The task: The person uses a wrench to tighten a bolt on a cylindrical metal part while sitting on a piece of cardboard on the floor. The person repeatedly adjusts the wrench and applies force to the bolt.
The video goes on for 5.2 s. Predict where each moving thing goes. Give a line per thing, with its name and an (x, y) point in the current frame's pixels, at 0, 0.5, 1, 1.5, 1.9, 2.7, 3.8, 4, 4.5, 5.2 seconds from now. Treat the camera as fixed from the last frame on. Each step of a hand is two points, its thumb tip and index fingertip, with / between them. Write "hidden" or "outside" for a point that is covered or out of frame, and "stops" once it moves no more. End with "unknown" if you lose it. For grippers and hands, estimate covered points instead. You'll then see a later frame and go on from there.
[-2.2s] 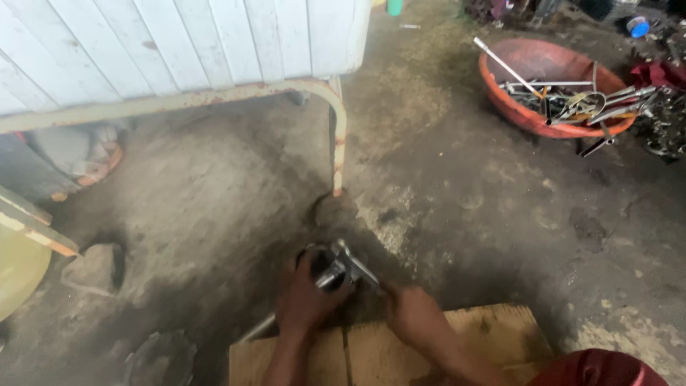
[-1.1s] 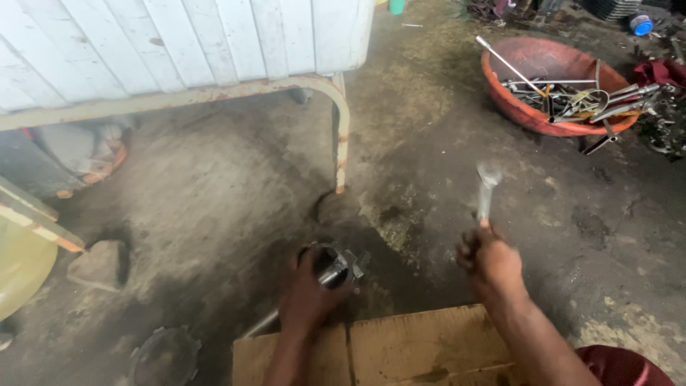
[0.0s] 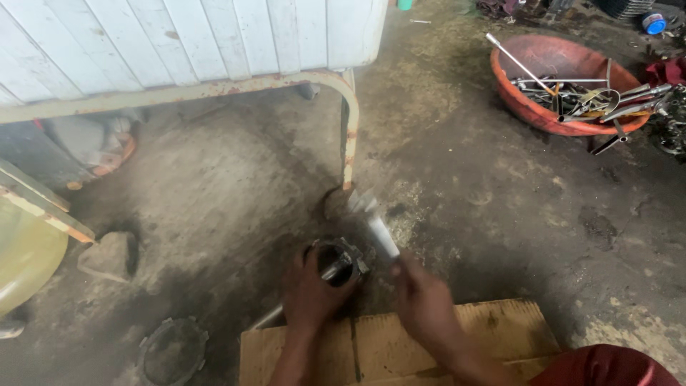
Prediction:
silver open-end wrench: (389, 246) (384, 256) (378, 254) (385, 245) (382, 246) (373, 271) (381, 241) (373, 272) (384, 239) (386, 240)
right hand: (403, 274)/(392, 256) (394, 281)/(389, 269) (386, 289)/(381, 263) (399, 280)/(395, 257) (397, 288)/(395, 253) (390, 295)/(382, 260) (396, 286)/(394, 247) (397, 301)/(380, 262) (398, 284)/(397, 242) (405, 277)/(398, 242)

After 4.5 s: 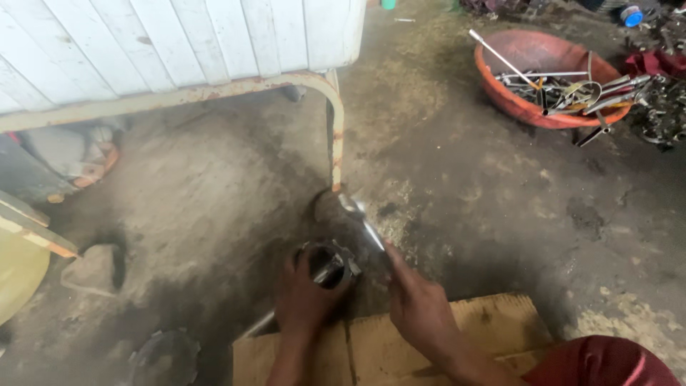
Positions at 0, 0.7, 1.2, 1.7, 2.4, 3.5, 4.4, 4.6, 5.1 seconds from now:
silver open-end wrench: (376, 240) (379, 241) (387, 262) (383, 267) (375, 269) (385, 259) (376, 255) (377, 249) (370, 262)
dark toothed metal ring: (322, 266) (325, 266) (326, 266) (320, 253) (311, 253) (327, 244) stops
left hand: (352, 280)/(309, 250) (353, 279)/(310, 247) (352, 288)/(314, 248) (334, 288)/(311, 230) (326, 269)/(290, 239) (317, 258)/(303, 252) (317, 257)/(304, 248) (318, 257)/(305, 258) (318, 257)/(303, 255)
right hand: (392, 284)/(389, 242) (399, 277)/(390, 242) (407, 281)/(396, 257) (403, 286)/(390, 259) (397, 291)/(385, 263) (404, 286)/(393, 251) (398, 293)/(387, 255) (397, 293)/(389, 255) (394, 299)/(382, 263)

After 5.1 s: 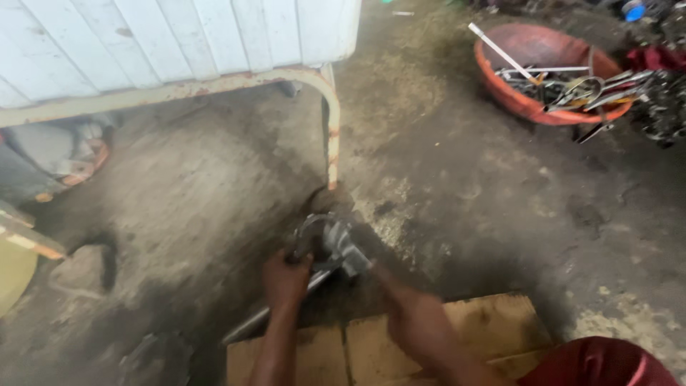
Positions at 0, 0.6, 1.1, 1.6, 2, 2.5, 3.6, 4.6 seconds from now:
silver open-end wrench: (363, 262) (375, 240) (376, 260) (369, 276) (409, 240) (396, 247) (367, 259) (369, 263)
dark toothed metal ring: (320, 241) (325, 239) (319, 243) (320, 241) (362, 236) (363, 280) (326, 273) (327, 278)
left hand: (311, 256)/(296, 254) (310, 253)/(295, 248) (310, 252)/(296, 249) (306, 253)/(294, 253) (356, 269)/(348, 251) (376, 326)/(359, 233) (353, 294)/(311, 247) (352, 292)/(313, 249)
right hand: (388, 300)/(376, 263) (395, 284)/(386, 243) (392, 286)/(381, 250) (392, 299)/(384, 269) (401, 257)/(404, 264) (392, 265)/(393, 264) (386, 278)/(381, 256) (383, 289)/(375, 243)

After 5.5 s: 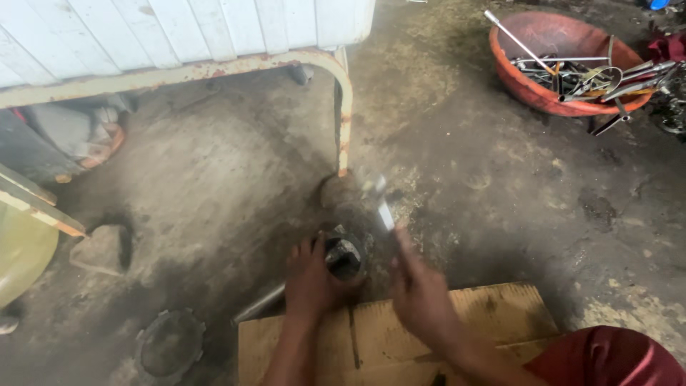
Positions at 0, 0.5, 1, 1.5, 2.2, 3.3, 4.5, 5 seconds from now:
silver open-end wrench: (389, 223) (372, 259) (395, 212) (368, 259) (368, 250) (379, 240) (425, 227) (384, 251)
right hand: (395, 267)/(400, 224) (387, 277)/(376, 246) (408, 262)/(410, 225) (385, 279)/(375, 245) (385, 273)/(379, 248) (390, 267)/(386, 238) (426, 244)/(416, 247) (400, 271)/(395, 253)

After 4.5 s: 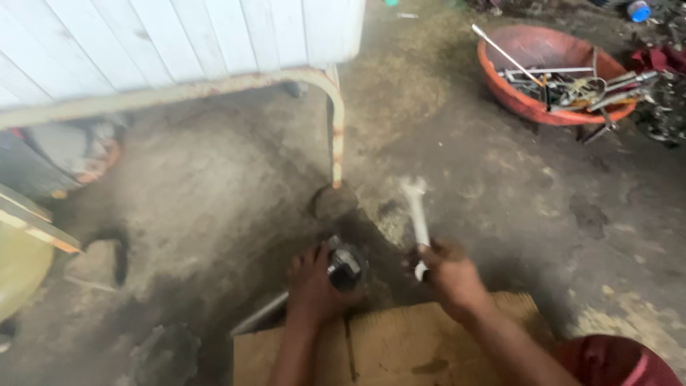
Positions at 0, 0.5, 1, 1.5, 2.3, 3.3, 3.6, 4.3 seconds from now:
silver open-end wrench: (421, 233) (381, 258) (376, 270) (382, 258) (385, 230) (383, 223) (384, 230) (374, 240)
left hand: (363, 294)/(329, 241) (361, 277)/(316, 252) (360, 306)/(320, 236) (361, 293)/(321, 244) (366, 293)/(323, 244) (364, 292)/(319, 239) (361, 288)/(323, 242) (365, 291)/(320, 241)
right hand: (422, 250)/(413, 253) (397, 277)/(392, 260) (393, 285)/(387, 271) (405, 282)/(392, 250) (401, 277)/(398, 246) (398, 275)/(399, 236) (395, 271)/(391, 234) (391, 289)/(386, 245)

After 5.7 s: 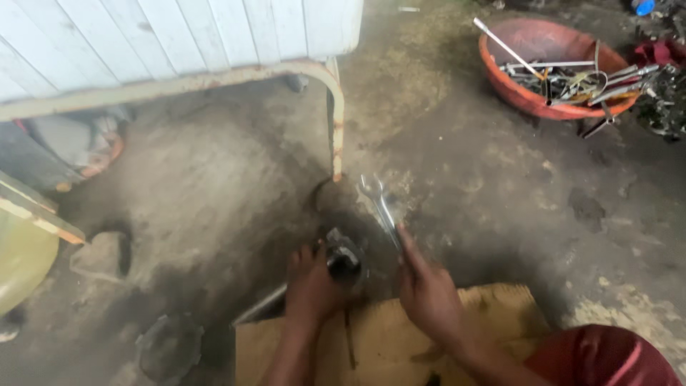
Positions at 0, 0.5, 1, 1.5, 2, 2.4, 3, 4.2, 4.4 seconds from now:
silver open-end wrench: (390, 223) (368, 268) (377, 237) (392, 259) (383, 256) (376, 251) (369, 257) (375, 239) (378, 239)
dark toothed metal ring: (338, 265) (339, 272) (337, 266) (339, 267) (339, 274) (352, 268) (350, 266) stops
right hand: (405, 272)/(404, 235) (386, 293)/(375, 257) (394, 282)/(391, 239) (391, 274)/(394, 271) (383, 268)/(387, 256) (391, 283)/(384, 250) (389, 287)/(381, 255) (388, 282)/(383, 240) (388, 281)/(384, 237)

